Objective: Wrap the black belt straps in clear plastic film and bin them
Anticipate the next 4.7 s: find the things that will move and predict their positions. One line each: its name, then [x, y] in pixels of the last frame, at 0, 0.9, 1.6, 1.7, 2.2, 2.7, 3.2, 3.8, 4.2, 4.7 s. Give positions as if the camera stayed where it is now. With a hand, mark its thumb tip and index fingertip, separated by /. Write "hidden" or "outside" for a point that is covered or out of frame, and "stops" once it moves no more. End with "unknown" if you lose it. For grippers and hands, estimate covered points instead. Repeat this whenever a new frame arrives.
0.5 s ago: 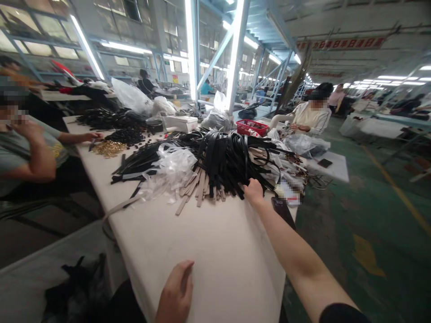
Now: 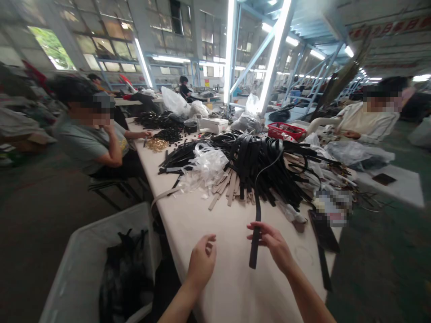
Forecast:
black belt strap: [258, 179] [277, 230] [286, 251] [287, 252] [295, 255] [296, 252] [300, 257] [307, 267] stops
clear plastic sleeve: hidden [225, 206] [227, 224] [226, 222] [206, 215] [202, 220] [202, 227] [196, 231] stops
left hand: [214, 245]/[216, 236] [231, 240]/[230, 242] [238, 238]/[241, 241] [229, 229]/[232, 231] [194, 193]/[194, 191] [186, 189]/[181, 186] [243, 250]/[243, 256] [238, 246]/[240, 248] [240, 249]/[242, 252] [242, 254]/[245, 256]
right hand: [260, 232]/[252, 224] [232, 231]/[231, 240] [237, 261]/[242, 264] [235, 264]/[241, 267] [245, 275]/[249, 278] [251, 267]/[253, 269] [246, 263]/[248, 270] [257, 265]/[252, 280] [252, 270]/[251, 289] [247, 268]/[246, 288]

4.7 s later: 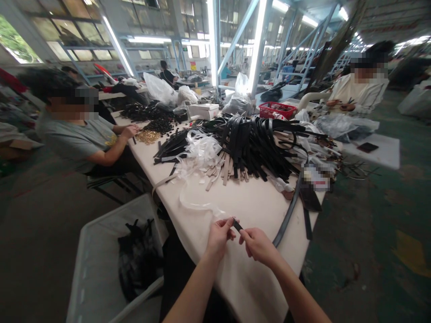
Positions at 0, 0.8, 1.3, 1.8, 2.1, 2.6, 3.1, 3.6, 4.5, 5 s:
black belt strap: [286, 222] [287, 221] [281, 227] [271, 236] [253, 235] [245, 231] [261, 224] [258, 226] [255, 231] [252, 228]
clear plastic sleeve: [193, 206] [185, 209] [194, 214] [195, 226] [195, 224] [204, 219] [234, 220] [232, 220] [216, 219] [212, 219]
left hand: [234, 220]/[237, 222] [226, 229]/[228, 224] [233, 230]/[235, 227] [228, 229]/[231, 225] [232, 231]/[235, 228] [235, 230]/[237, 224] [194, 216]/[199, 209] [216, 220]/[219, 216] [236, 224]/[236, 223] [237, 228]/[239, 223]
right hand: [239, 230]/[239, 245] [246, 238]/[250, 249] [246, 237]/[247, 247] [250, 236]/[252, 246] [249, 240]/[251, 248] [247, 234]/[250, 242] [270, 228]/[276, 234] [259, 229]/[260, 236] [247, 229]/[253, 237] [243, 224]/[243, 227]

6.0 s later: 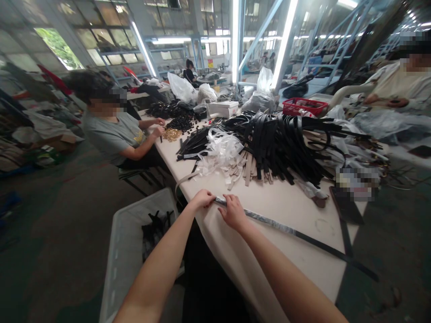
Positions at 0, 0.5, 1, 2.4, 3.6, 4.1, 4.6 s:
black belt strap: [279, 227] [267, 219] [252, 206] [290, 233] stops
clear plastic sleeve: [256, 217] [264, 216] [260, 208] [262, 225] stops
black belt strap: hidden hidden hidden hidden [284, 196] [289, 202] [294, 207]
clear plastic sleeve: hidden hidden hidden hidden [234, 168] [247, 190] [260, 204]
left hand: [216, 197]/[214, 202] [202, 196]/[199, 200] [182, 197]/[181, 201] [232, 185]/[228, 184] [242, 179]/[237, 176] [263, 227]/[258, 231] [269, 252]/[270, 251]
right hand: [222, 209]/[224, 196] [226, 204]/[226, 206] [294, 220]/[290, 219] unknown

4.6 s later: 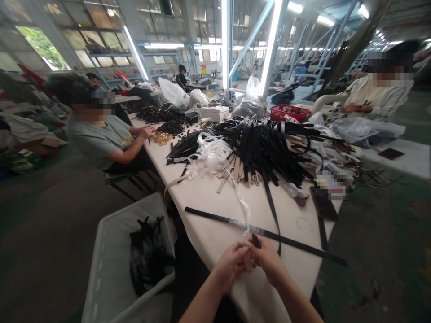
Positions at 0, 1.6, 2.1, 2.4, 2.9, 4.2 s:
black belt strap: [272, 206] [281, 202] [282, 207] [285, 211] [285, 215] [289, 230]
clear plastic sleeve: [242, 205] [219, 215] [215, 210] [211, 208] [210, 209] [222, 211]
right hand: [244, 241]/[248, 248] [261, 238]/[265, 246] [253, 233]/[254, 244] [255, 238]/[251, 249] [246, 238]/[246, 246] [258, 234]/[260, 245]

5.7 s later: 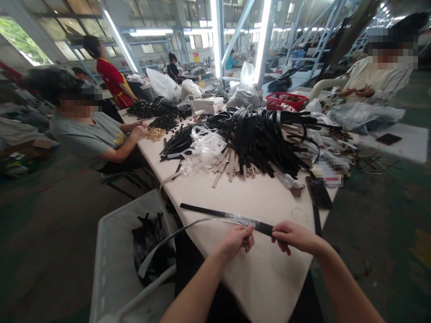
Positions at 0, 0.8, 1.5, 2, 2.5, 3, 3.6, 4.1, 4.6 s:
black belt strap: [241, 226] [260, 233] [266, 230] [264, 217] [257, 223] [249, 213] [246, 213] [250, 212] [250, 212]
clear plastic sleeve: [192, 223] [211, 229] [227, 228] [243, 219] [243, 225] [255, 215] [264, 214] stops
black belt strap: hidden hidden hidden hidden hidden hidden [250, 158] [246, 151] [261, 204]
left hand: [257, 226]/[255, 244] [252, 233]/[254, 231] [249, 232]/[253, 227] [193, 228]/[195, 216] [175, 231]/[182, 228] [174, 203]/[178, 201] [203, 213]/[207, 206] [206, 178]/[208, 172] [229, 170]/[232, 171]
right hand: [265, 233]/[269, 242] [265, 236]/[268, 244] [272, 236]/[275, 243] [294, 215]/[296, 217] [188, 230]/[188, 222] [278, 219]/[274, 215] [254, 168]/[254, 170] [255, 174]/[253, 173] [289, 212]/[287, 213]

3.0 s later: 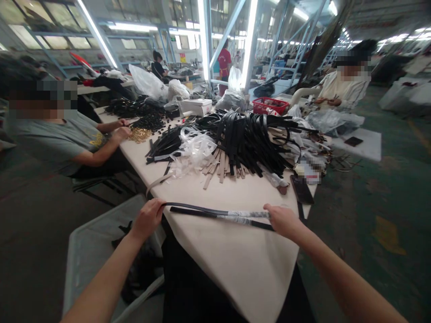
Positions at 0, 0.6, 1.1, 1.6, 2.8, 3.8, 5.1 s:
black belt strap: hidden [241, 159] [237, 152] [254, 204] [266, 244] [272, 248] [277, 235]
clear plastic sleeve: hidden hidden hidden [215, 158] [225, 212] [215, 212] [223, 217]
left hand: [164, 208]/[169, 206] [196, 216]/[199, 209] [198, 180]/[200, 175] [222, 172]/[224, 172] [237, 235]/[236, 239] [232, 225]/[232, 229] [239, 235]/[235, 240]
right hand: [269, 217]/[265, 213] [245, 169]/[245, 171] [247, 175]/[245, 174] [280, 209]/[278, 211] [240, 237]/[240, 242] [242, 240]/[236, 249] [253, 251]/[259, 262]

